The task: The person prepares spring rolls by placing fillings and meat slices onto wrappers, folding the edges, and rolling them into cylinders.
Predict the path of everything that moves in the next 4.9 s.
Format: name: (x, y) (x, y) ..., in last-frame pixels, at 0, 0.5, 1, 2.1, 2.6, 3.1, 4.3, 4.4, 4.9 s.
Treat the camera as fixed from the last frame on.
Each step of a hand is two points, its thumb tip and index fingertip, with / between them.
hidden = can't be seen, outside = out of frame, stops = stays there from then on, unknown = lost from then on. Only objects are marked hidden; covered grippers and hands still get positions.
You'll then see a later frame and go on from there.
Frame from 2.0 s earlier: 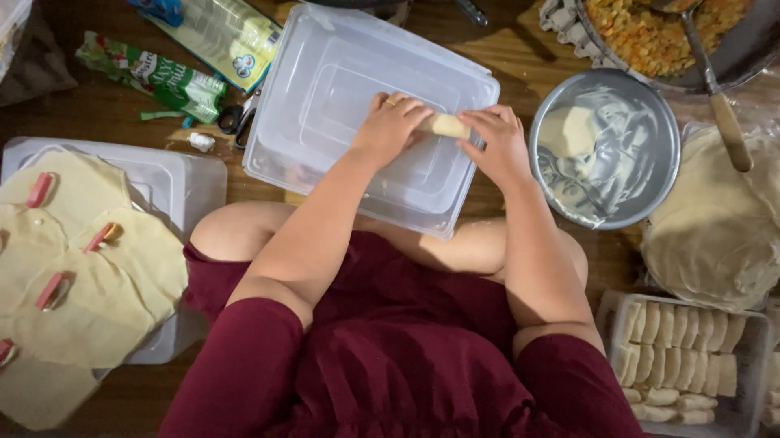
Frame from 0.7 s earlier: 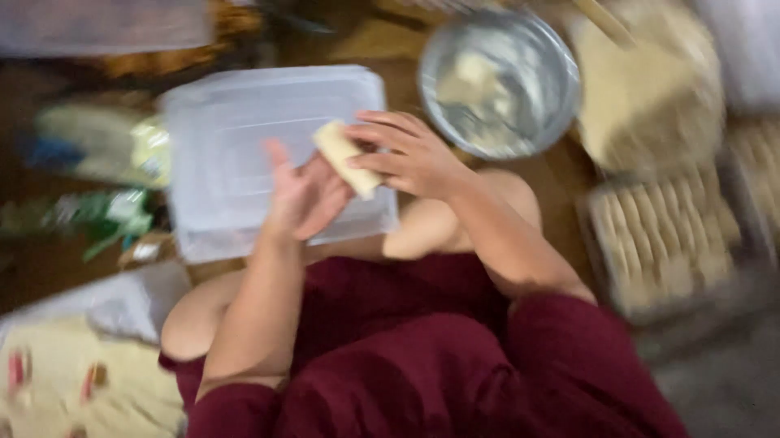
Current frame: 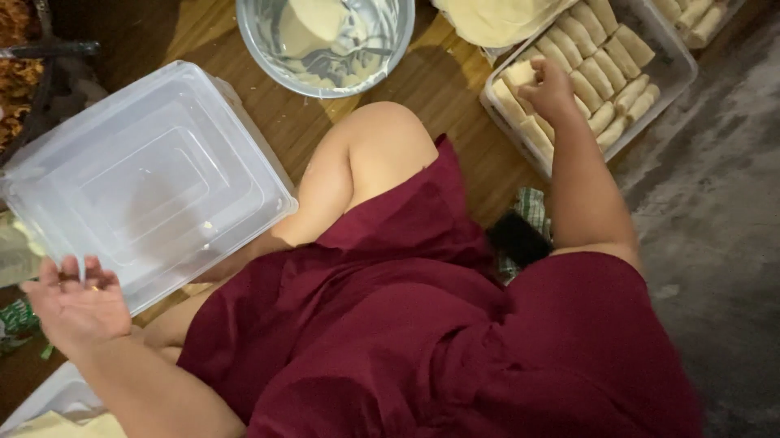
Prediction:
rolled spring roll: (520, 75) (509, 84) (475, 132) hidden hidden hidden hidden hidden hidden
clear plastic lid: (149, 189) (154, 193) (169, 174) outside outside hidden outside stops
plastic tray covered with six filled wrappers: (67, 427) (67, 427) (67, 427) (67, 427) (67, 427) outside outside (29, 437) (30, 200)
round wrapper with sausage filling: outside outside outside outside outside outside (119, 401) (114, 374) (14, 198)
left hand: (25, 283)/(51, 265) (62, 292)/(60, 308) (78, 262)/(96, 272) outside outside outside outside outside (202, 325)/(134, 302)
right hand: (520, 88)/(535, 62) (519, 92)/(524, 76) (258, 156)/(258, 106) (268, 105)/(228, 126) outside (362, 194)/(362, 179) (179, 407)/(183, 378) (207, 397)/(228, 352) (68, 239)/(58, 206)

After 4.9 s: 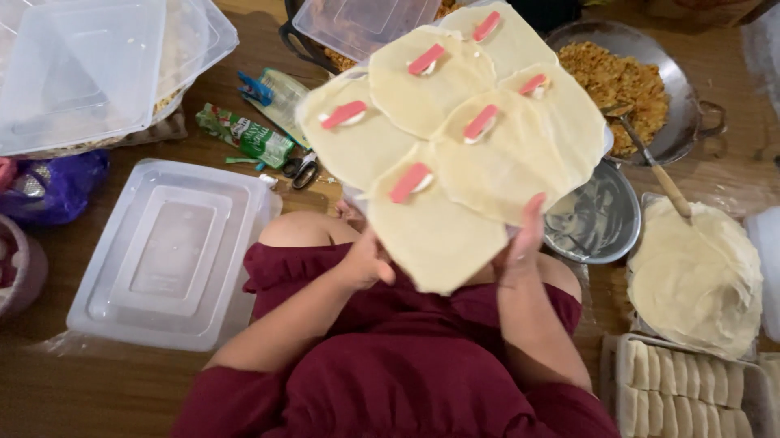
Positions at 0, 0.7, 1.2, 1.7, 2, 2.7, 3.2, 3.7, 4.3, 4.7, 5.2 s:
plastic tray covered with six filled wrappers: (451, 140) (423, 171) (378, 153) (424, 200) (421, 171) (437, 164) stops
metal spoon: (570, 241) (570, 241) (570, 241) (570, 238) (570, 236) (569, 234) (570, 214) (539, 191) (496, 159) (575, 222) (537, 190)
round wrapper with sausage filling: (500, 146) (457, 163) (405, 118) (432, 169) (424, 145) (440, 144) stops
left hand: (411, 258)/(398, 211) (384, 220)/(410, 200) (333, 170)/(383, 174) (301, 125)/(340, 162) (316, 113)/(357, 140) (340, 129)/(342, 158) (358, 133)/(349, 165) (357, 136)/(352, 167) (360, 139)/(354, 168) (347, 137)/(349, 159) (346, 140)/(348, 159)
right hand: (538, 184)/(505, 164) (487, 175)/(466, 147) (475, 214)/(450, 196) (525, 211)/(507, 204) (508, 181)/(497, 182) (570, 240)/(577, 243) (556, 222)/(560, 227) (544, 202)/(542, 202) (513, 177)/(510, 177) (560, 231)/(561, 234) (539, 202)/(537, 203)

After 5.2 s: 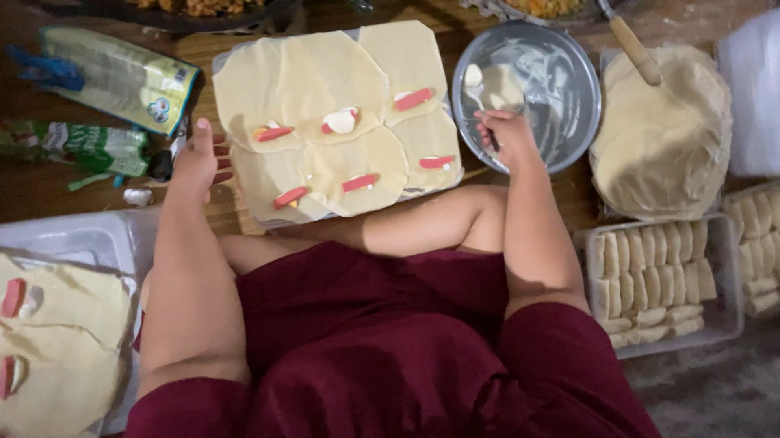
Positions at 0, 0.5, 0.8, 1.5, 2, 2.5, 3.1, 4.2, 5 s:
metal spoon: (478, 95) (487, 70) (510, 117) (474, 107) (455, 165) (536, 100) (480, 93) (505, 116) (485, 90)
left hand: (200, 120)/(222, 140) (195, 120)/(213, 139) (195, 120)/(214, 139) (193, 122)/(210, 141) (193, 123)/(207, 142) (193, 122)/(208, 141) (191, 120)/(204, 136) stops
right hand: (482, 118)/(480, 115) (499, 109)/(495, 103) (510, 134)/(514, 137) (485, 128)/(483, 127) (483, 185)/(479, 179) (520, 123)/(524, 125) (492, 124)/(488, 117) (507, 129)/(515, 131) (492, 116)/(488, 113)

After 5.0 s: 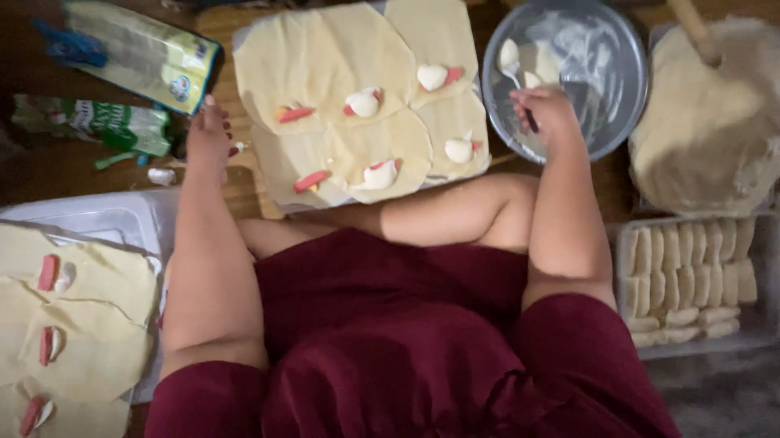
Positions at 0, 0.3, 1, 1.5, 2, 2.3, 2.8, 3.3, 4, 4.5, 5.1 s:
metal spoon: (514, 73) (438, 70) (454, 30) (550, 90) (545, 95) (542, 100) (535, 98) (547, 102) (564, 105) (549, 97) (509, 92)
left hand: (211, 99)/(224, 115) (212, 91)/(215, 102) (214, 92)/(223, 102) (202, 102)/(213, 118) (202, 104)/(215, 123) (195, 106)/(212, 125) (201, 104)/(212, 120) stops
right hand: (520, 101)/(516, 97) (463, 100)/(460, 96) (484, 67)/(479, 57) (555, 111)/(546, 107) (555, 117)/(546, 115) (553, 118)/(543, 115) (545, 116)/(539, 116) (551, 118)/(553, 121) (560, 119)/(570, 122) (538, 115)/(545, 117) (519, 116)/(514, 111)

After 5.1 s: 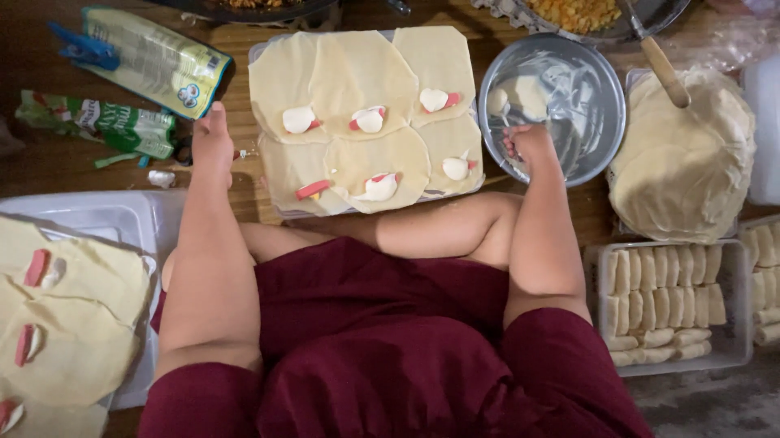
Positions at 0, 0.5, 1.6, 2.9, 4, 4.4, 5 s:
metal spoon: (502, 116) (489, 109) (551, 123) (497, 172) (476, 99) (422, 90) (415, 100)
left hand: (217, 107)/(217, 122) (217, 109)/(224, 133) (219, 105)/(230, 118) (213, 107)/(224, 125) (229, 100)/(240, 125) (218, 103)/(225, 127) (216, 104)/(224, 127)
right hand: (511, 138)/(507, 133) (500, 144)/(492, 137) (534, 149)/(542, 150) (529, 194)/(511, 191) (498, 123)/(491, 118) (455, 127)/(446, 115) (453, 135)/(436, 125)

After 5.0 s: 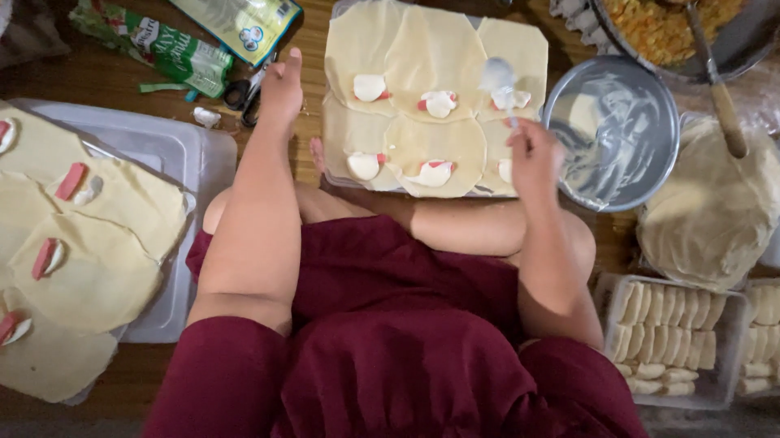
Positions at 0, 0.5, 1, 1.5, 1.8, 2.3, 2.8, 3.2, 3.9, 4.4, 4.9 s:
plastic tray covered with six filled wrappers: (435, 101) (435, 101) (435, 101) (435, 101) (435, 101) (435, 101) (435, 101) (435, 101) (429, 102) (415, 100) (415, 100)
metal spoon: (502, 92) (586, 162) (571, 150) (566, 136) (505, 149) (468, 163) (580, 153) (574, 156) (575, 172) stops
round wrapper with sausage filling: (439, 69) (439, 69) (439, 69) (439, 69) (439, 69) (439, 69) (439, 69) (439, 69) (439, 69) (439, 69) (421, 67)
left hand: (292, 51)/(291, 77) (296, 54)/(291, 82) (296, 57)/(288, 78) (298, 58)/(293, 76) (297, 56)/(291, 79) (300, 59)/(298, 79) (305, 66)/(303, 85) (308, 69)/(299, 85) (308, 50)/(309, 73) (382, 79)/(377, 73) (393, 111)/(385, 107)
right hand: (526, 136)/(510, 122) (604, 172)/(610, 176) (579, 157)/(567, 160) (589, 168)/(576, 157) (523, 176)/(517, 169) (493, 185)/(490, 179) (594, 164)/(601, 168) (586, 168)/(599, 169) (536, 146)/(542, 152) (466, 124)/(471, 118) (457, 99)/(456, 102)

